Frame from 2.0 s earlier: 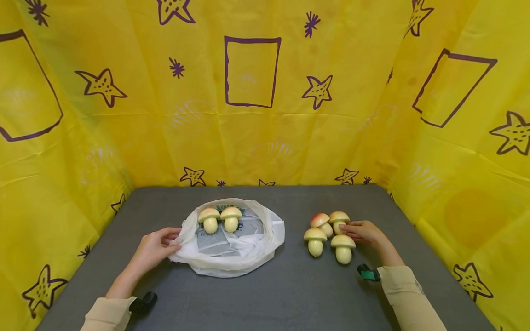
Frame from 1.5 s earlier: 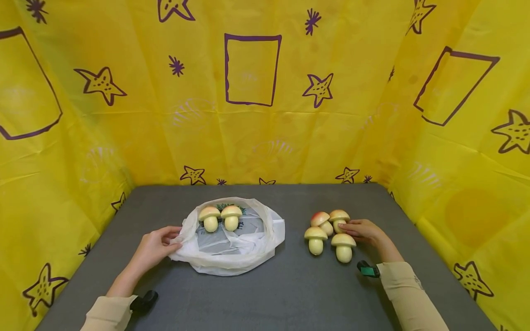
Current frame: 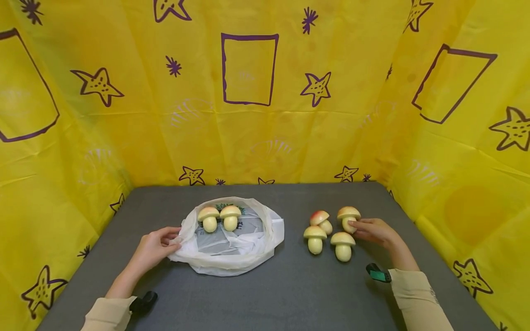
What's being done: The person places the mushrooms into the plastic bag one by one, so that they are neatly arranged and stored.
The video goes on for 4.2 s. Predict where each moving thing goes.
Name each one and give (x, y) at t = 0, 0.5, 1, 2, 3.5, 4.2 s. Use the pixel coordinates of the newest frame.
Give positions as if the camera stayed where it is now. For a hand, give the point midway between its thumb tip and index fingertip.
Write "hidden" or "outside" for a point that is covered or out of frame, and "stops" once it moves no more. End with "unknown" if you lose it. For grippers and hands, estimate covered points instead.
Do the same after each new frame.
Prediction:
cream toy mushroom: (349, 218) (347, 215) (341, 212) (321, 210) (284, 209) (263, 210)
right hand: (351, 225) (350, 220) (346, 217) (323, 216) (284, 217) (263, 219)

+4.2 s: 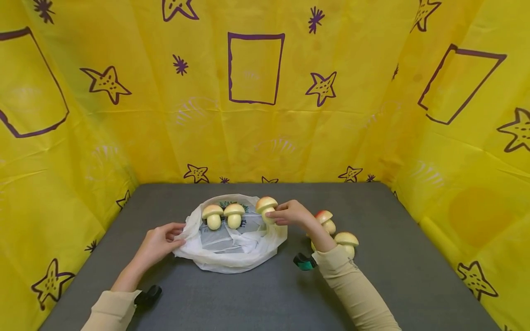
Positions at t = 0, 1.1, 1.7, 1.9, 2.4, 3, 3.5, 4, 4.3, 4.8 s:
cream toy mushroom: (267, 209) (254, 208) (255, 211) (256, 213) (254, 216) stops
right hand: (267, 217) (252, 214) (253, 220) (254, 221) (255, 223) (255, 224) (255, 222) (260, 221) (267, 220) (285, 219)

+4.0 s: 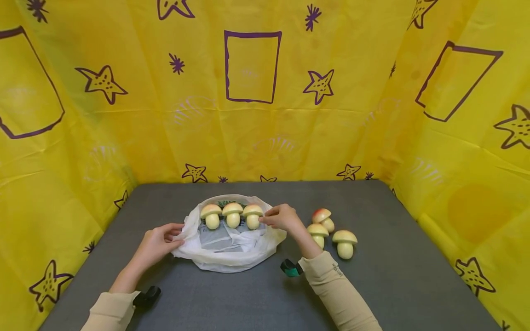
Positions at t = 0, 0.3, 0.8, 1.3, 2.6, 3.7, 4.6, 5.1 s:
right hand: (258, 220) (265, 219) (284, 218) (301, 217) (339, 229) (355, 250) (345, 250) (342, 251)

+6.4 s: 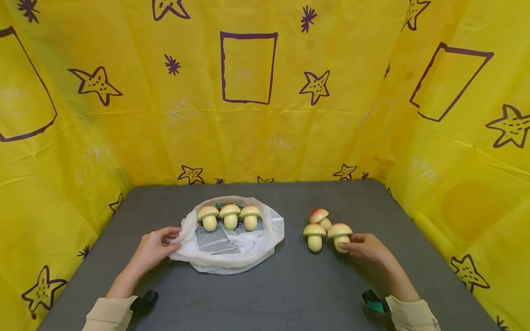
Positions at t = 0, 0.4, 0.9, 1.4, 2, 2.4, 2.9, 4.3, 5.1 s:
cream toy mushroom: (340, 237) (339, 233) (333, 230) (326, 226) (315, 221) (306, 218) (296, 216) (259, 214) (239, 218)
right hand: (341, 247) (339, 242) (333, 239) (325, 235) (314, 228) (305, 227) (296, 224) (258, 222) (238, 227)

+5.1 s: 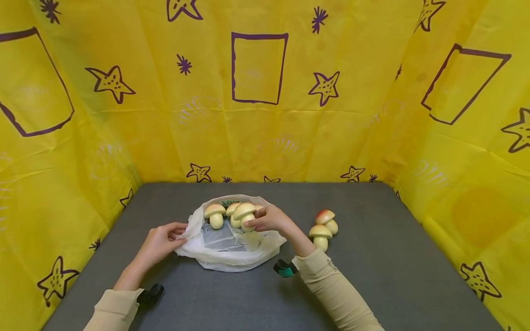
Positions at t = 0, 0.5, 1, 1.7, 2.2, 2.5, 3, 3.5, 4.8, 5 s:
cream toy mushroom: (246, 216) (236, 217) (231, 221) (220, 224) (216, 230) (214, 235) stops
right hand: (244, 225) (235, 228) (229, 231) (218, 234) (214, 242) (213, 246) (213, 248) (213, 247) (241, 231) (251, 228)

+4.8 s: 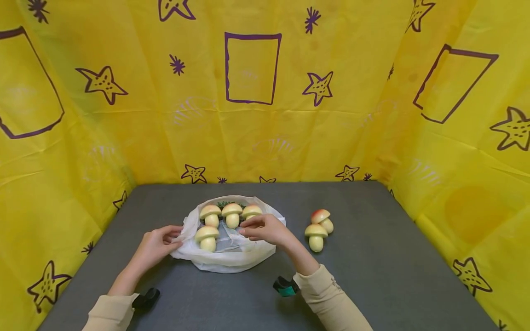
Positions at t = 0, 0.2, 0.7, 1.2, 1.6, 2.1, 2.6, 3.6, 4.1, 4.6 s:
right hand: (237, 231) (246, 228) (267, 223) (286, 223) (302, 224) (315, 227) (325, 235) (315, 247) stops

